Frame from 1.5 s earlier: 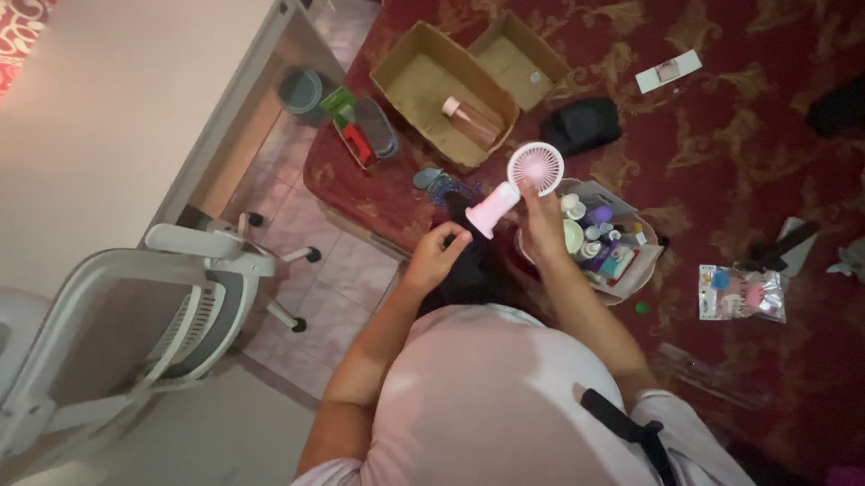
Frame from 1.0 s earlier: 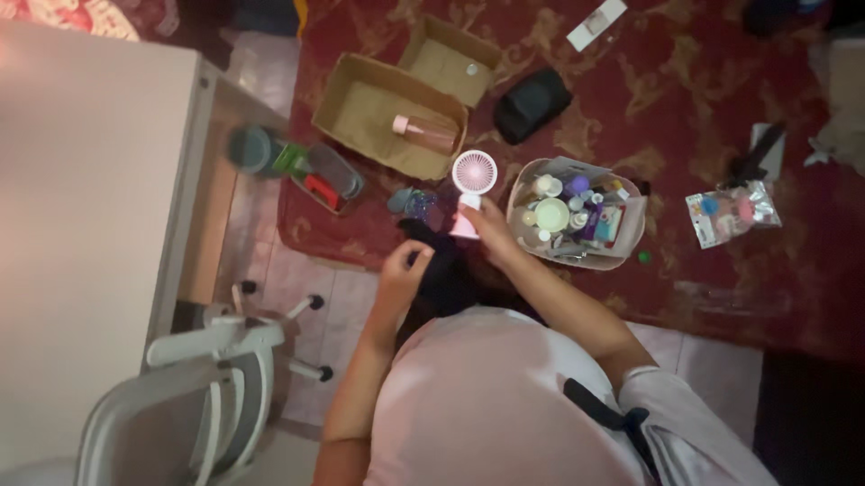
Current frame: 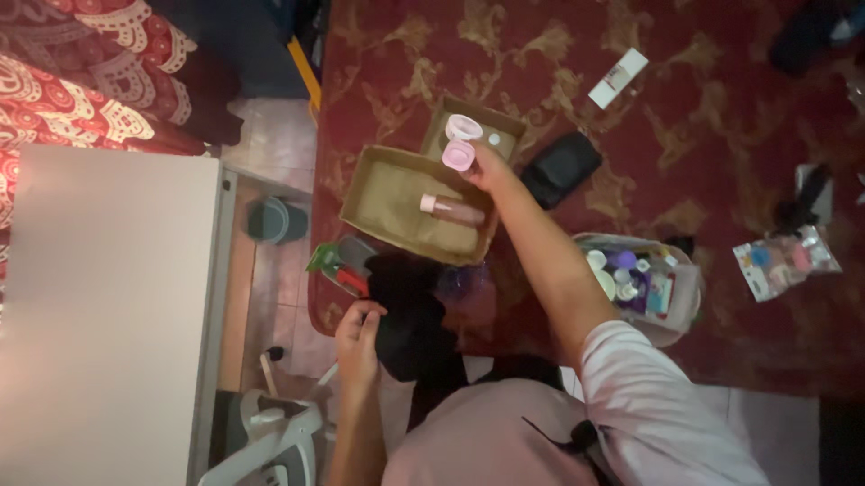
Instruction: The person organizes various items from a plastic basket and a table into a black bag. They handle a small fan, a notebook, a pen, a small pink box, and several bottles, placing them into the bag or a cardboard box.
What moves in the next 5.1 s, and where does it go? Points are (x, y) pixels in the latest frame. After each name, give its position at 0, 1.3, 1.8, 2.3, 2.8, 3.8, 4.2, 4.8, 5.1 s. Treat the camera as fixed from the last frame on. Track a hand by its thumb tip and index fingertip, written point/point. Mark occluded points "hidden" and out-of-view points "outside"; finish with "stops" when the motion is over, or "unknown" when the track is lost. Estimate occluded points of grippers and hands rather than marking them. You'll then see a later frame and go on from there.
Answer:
pink handheld fan: (461, 142) (442, 222) stops
black cloth: (407, 321) (403, 301) (422, 319) (439, 329) (686, 375) (730, 371) (755, 197) (718, 165) (718, 165)
left hand: (376, 313)/(381, 316) (373, 289)/(380, 290) (394, 300)/(401, 307) (450, 297)/(452, 306) (582, 327)/(589, 331) (791, 351)/(764, 347) (700, 336)/(698, 328) (686, 331)/(681, 328) (753, 318)/(774, 327)
right hand: (460, 138)/(455, 140) (483, 140)/(483, 138) (520, 232)/(517, 230) (449, 380)/(464, 311) (743, 429)/(759, 401) (805, 378)/(775, 363) (845, 219)/(821, 228) (739, 329)/(735, 322) (794, 359)/(811, 344)

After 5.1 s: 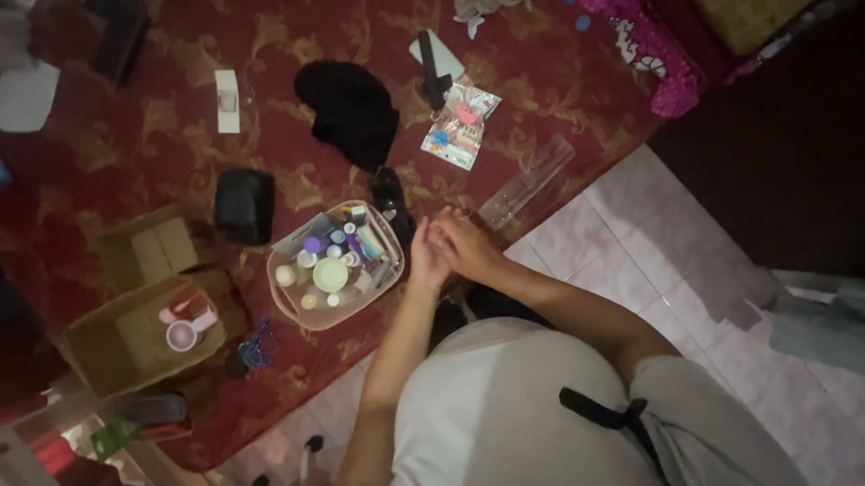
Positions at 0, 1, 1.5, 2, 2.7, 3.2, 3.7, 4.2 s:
folded pink banknote: hidden hidden (444, 107) (389, 381) outside (335, 431) (314, 359) (327, 367)
small green and white box: hidden hidden hidden (425, 387) (383, 455) (355, 342) (364, 228) hidden
left hand: (426, 218)/(449, 210) (443, 181)/(448, 175) (444, 193)/(438, 191) (403, 389)/(405, 378) outside (343, 444)/(357, 434) (321, 373)/(335, 367) (336, 383)/(346, 374)
right hand: (441, 240)/(438, 222) (461, 71)/(462, 58) (474, 107)/(466, 96) (419, 368)/(407, 366) (382, 449)/(377, 455) (363, 334)/(345, 333) (374, 221)/(370, 218) (386, 274)/(384, 271)

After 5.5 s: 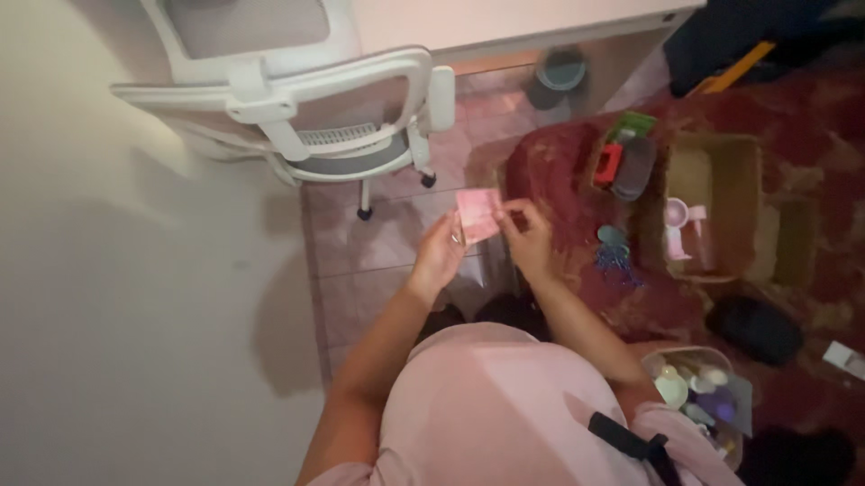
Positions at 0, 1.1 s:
folded pink banknote: (478, 215) outside
left hand: (450, 212)/(471, 205) outside
right hand: (498, 214)/(502, 212) outside

